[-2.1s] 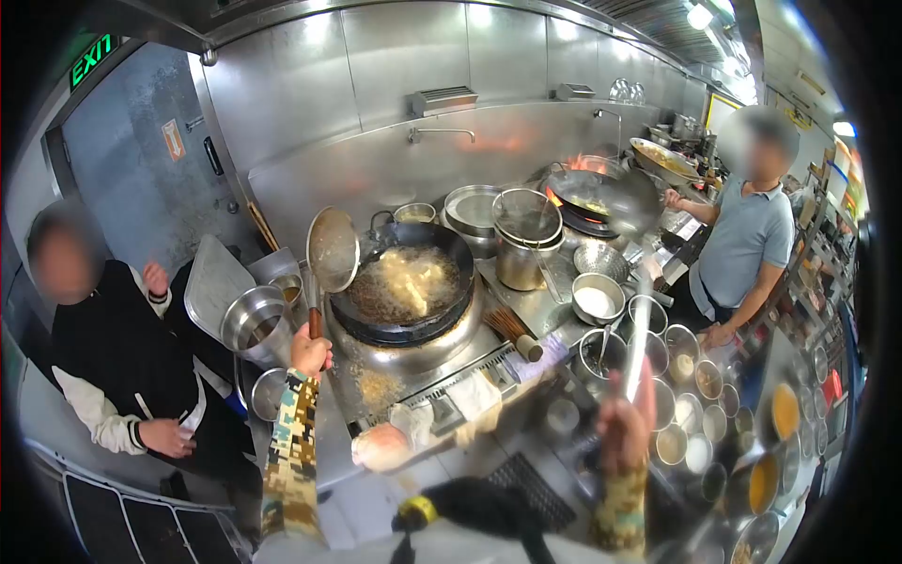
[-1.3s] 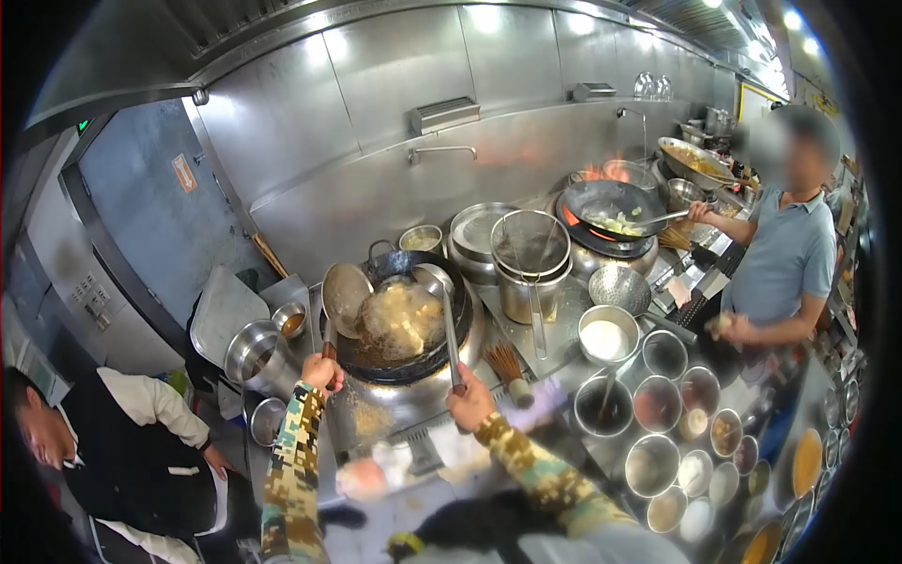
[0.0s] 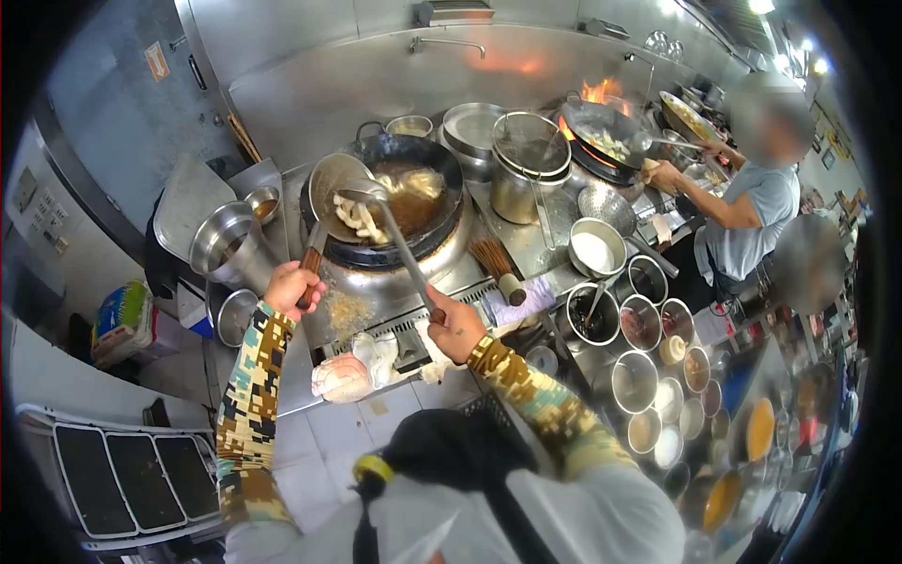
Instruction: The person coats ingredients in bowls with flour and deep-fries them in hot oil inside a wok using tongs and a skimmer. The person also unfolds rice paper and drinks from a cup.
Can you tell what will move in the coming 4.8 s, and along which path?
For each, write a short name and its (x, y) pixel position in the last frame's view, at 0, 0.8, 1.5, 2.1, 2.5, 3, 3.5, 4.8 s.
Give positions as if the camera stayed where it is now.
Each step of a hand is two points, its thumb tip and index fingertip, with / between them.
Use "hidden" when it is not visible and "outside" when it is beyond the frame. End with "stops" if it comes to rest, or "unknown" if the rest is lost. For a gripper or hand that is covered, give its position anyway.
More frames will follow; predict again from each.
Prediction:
wire skimmer with wooden handle: (335, 209) (372, 191) (357, 232) stops
long steel ladle: (396, 240) (475, 176) (240, 221) (223, 242) stops
left hand: (315, 277)/(315, 272) (351, 266)/(344, 223) (342, 342)/(335, 315) (318, 331)/(308, 304) (450, 401)/(467, 382) outside outside (553, 556)/(569, 550)
right hand: (436, 328)/(433, 285) (507, 282)/(510, 242) (251, 288)/(247, 256) (286, 340)/(288, 306) (500, 472)/(511, 457) outside outside outside

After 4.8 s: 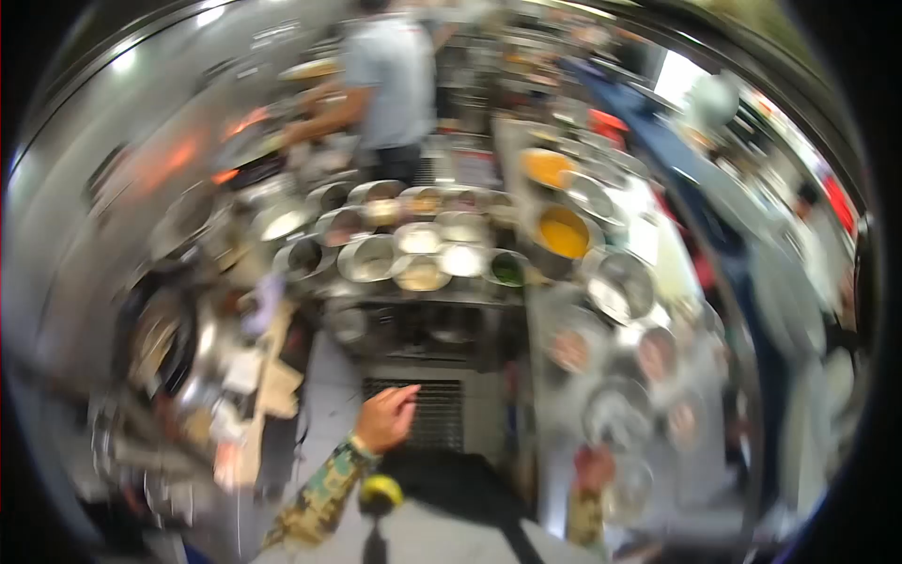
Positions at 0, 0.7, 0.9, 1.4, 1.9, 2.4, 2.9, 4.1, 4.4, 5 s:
steel bowl for flour-coated pieces: (617, 416) (327, 327) (233, 320) (197, 269) (176, 282) (172, 275) (176, 268) (173, 273) (184, 274) (195, 265)
metal tongs: hidden hidden hidden (131, 482) (145, 287) (107, 271) (99, 273) (134, 267) (108, 257) (127, 246)
left hand: (413, 406)/(418, 389) (164, 485)/(164, 493) (165, 483)/(166, 492) (149, 507)/(151, 518) (150, 313)/(145, 322) (106, 298)/(103, 305) (102, 295)/(98, 300) (130, 290)/(125, 294) (104, 286)/(100, 292) (124, 269)/(117, 277)
right hand: (584, 447)/(592, 450) (336, 342)/(339, 348) (248, 324)/(247, 328) (209, 272)/(213, 276) (194, 284)/(197, 288) (189, 278)/(190, 283) (192, 269)/(193, 276) (192, 275)/(195, 284) (202, 277)/(204, 285) (213, 267)/(214, 274)

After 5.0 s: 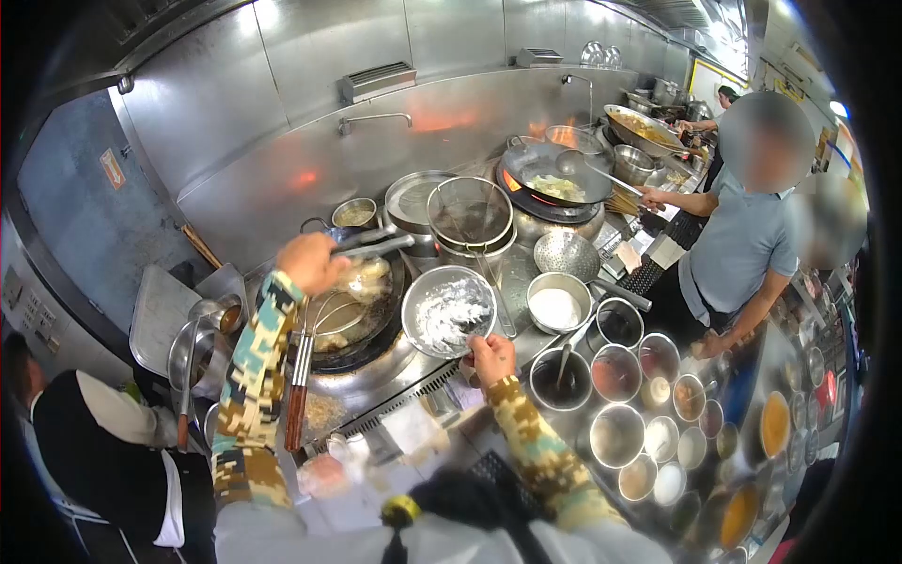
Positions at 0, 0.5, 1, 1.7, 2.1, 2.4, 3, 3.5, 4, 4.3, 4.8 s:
steel bowl for flour-coated pieces: (448, 312) (417, 304) (406, 304) (390, 295) (402, 309) (421, 315) (396, 318) (466, 365) (517, 438) (522, 496) (614, 559)
metal tongs: (372, 245) (371, 308) (333, 292) (335, 302) (296, 276) (318, 290) (379, 326) (309, 274) (247, 325) (223, 440) hidden
left hand: (348, 264)/(330, 260) (343, 319)/(331, 312) (309, 300)/(299, 292) (303, 312)/(298, 308) (273, 284)/(273, 287) (242, 260)/(239, 263) (354, 350)/(343, 349) (285, 281)/(284, 284) (237, 363)/(235, 368) (214, 459)/(221, 465) (381, 528)/(384, 532)
right hand: (471, 339)/(467, 345) (438, 328)/(437, 332) (426, 326)/(423, 331) (409, 317)/(410, 327) (420, 333)/(418, 341) (442, 341)/(439, 352) (417, 343)/(418, 354) (484, 396)/(484, 408) (526, 479)/(526, 491) (534, 536)/(525, 538) outside

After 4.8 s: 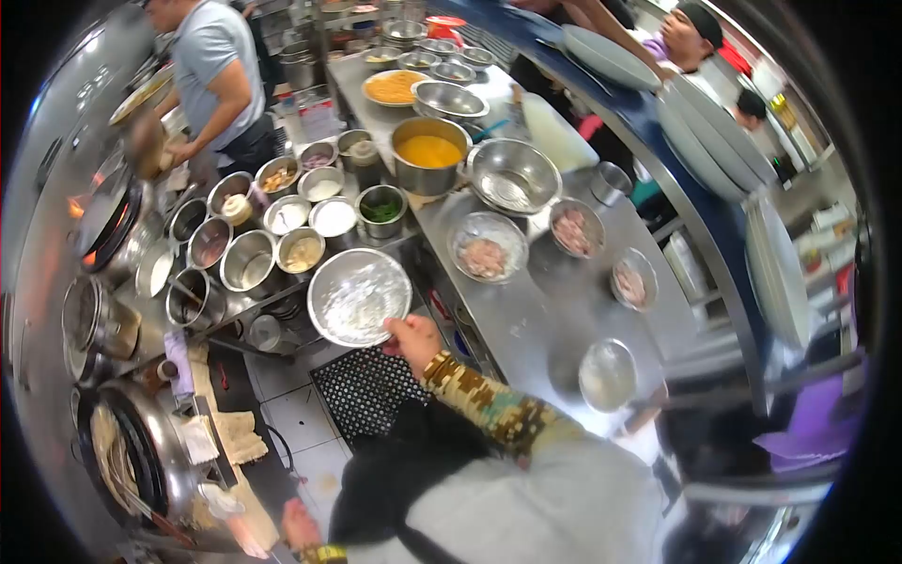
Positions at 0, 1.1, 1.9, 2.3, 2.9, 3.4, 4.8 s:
steel bowl for flour-coated pieces: (359, 296) (607, 383) (607, 383) (607, 383) hidden hidden hidden
round mesh strainer with metal handle: (80, 313) (80, 313) (80, 313) (80, 313) (80, 313) (80, 313) (74, 436)
steel bowl of pale meat fillets: (634, 279) (634, 279) (635, 273) (588, 261) hidden hidden hidden
left hand: (288, 503)/(296, 502) (401, 358)/(400, 362) (462, 246)/(458, 238) (407, 286)/(401, 279) (284, 437)/(282, 433) (247, 434)/(254, 434) (178, 530)/(154, 530)
right hand: (387, 321)/(383, 327) (564, 279)/(563, 284) (630, 287)/(633, 284) (612, 273)/(615, 259) (371, 252)/(363, 242) (242, 427)/(243, 420) (103, 408)/(92, 406)

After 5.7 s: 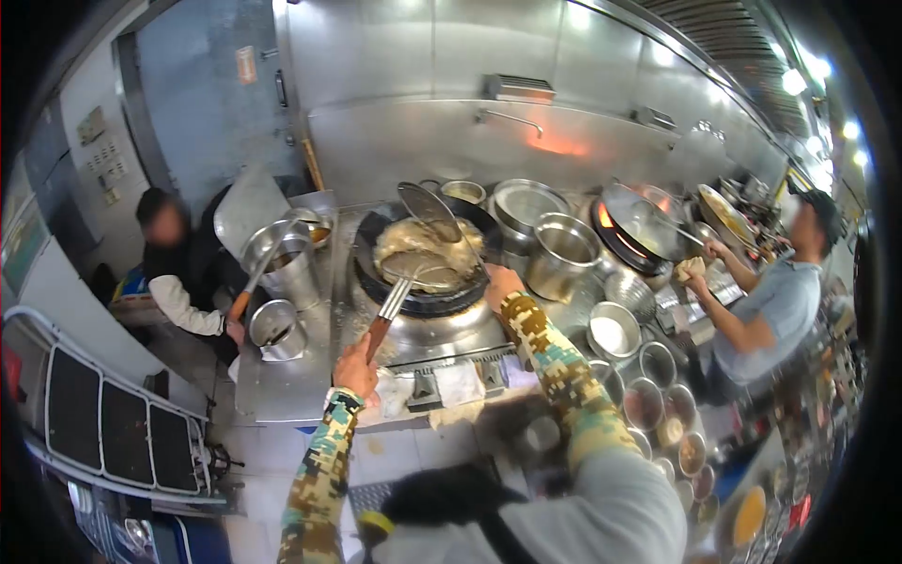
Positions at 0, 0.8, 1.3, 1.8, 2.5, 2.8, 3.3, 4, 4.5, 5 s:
wire skimmer with wooden handle: (402, 288) (406, 284) (413, 269) (403, 279) stops
round mesh strainer with metal handle: (428, 211) (442, 204) (440, 206) (544, 205) (570, 232) stops
left hand: (373, 363)/(365, 332) (378, 441)/(373, 429) (385, 337)/(386, 309) (402, 379)/(395, 354) (376, 552)/(373, 557) (372, 530)/(367, 529) (337, 489)/(337, 489) (384, 494)/(382, 494) (414, 521)/(410, 520) (421, 530)/(421, 523)
right hand: (493, 284)/(485, 265) (531, 306)/(526, 283) (518, 311)/(516, 287) (563, 302)/(561, 293) (487, 408)/(486, 415) (464, 414)/(463, 419) (483, 465)/(481, 467) outside unknown

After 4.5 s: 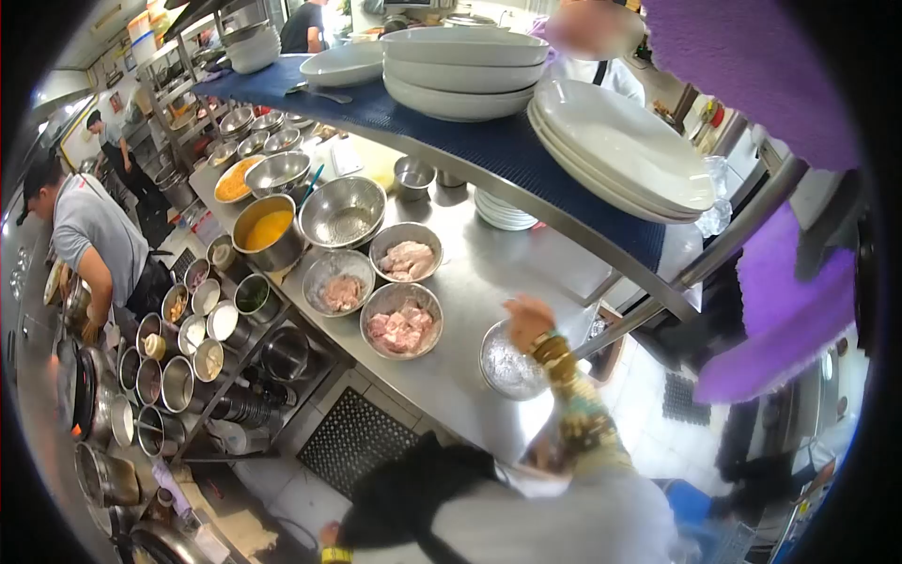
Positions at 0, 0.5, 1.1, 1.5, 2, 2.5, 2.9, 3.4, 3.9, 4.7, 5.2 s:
left hand: (339, 522)/(342, 523) (336, 516)/(335, 516) (386, 554)/(384, 554) (365, 539)/(368, 538) (338, 472)/(346, 475) (349, 535)/(357, 537) (389, 548)/(393, 548) (385, 545)/(388, 544) (393, 550)/(398, 553) (368, 547)/(368, 549) (373, 551)/(372, 549)
right hand: (514, 322)/(509, 311) (529, 280)/(528, 272) (363, 403)/(360, 396) (364, 399)/(367, 386) (330, 468)/(329, 457) (338, 537)/(339, 528) (338, 536)/(339, 526) (339, 530)/(340, 519) (343, 437)/(345, 426) (361, 402)/(364, 389) (358, 399)/(355, 382)

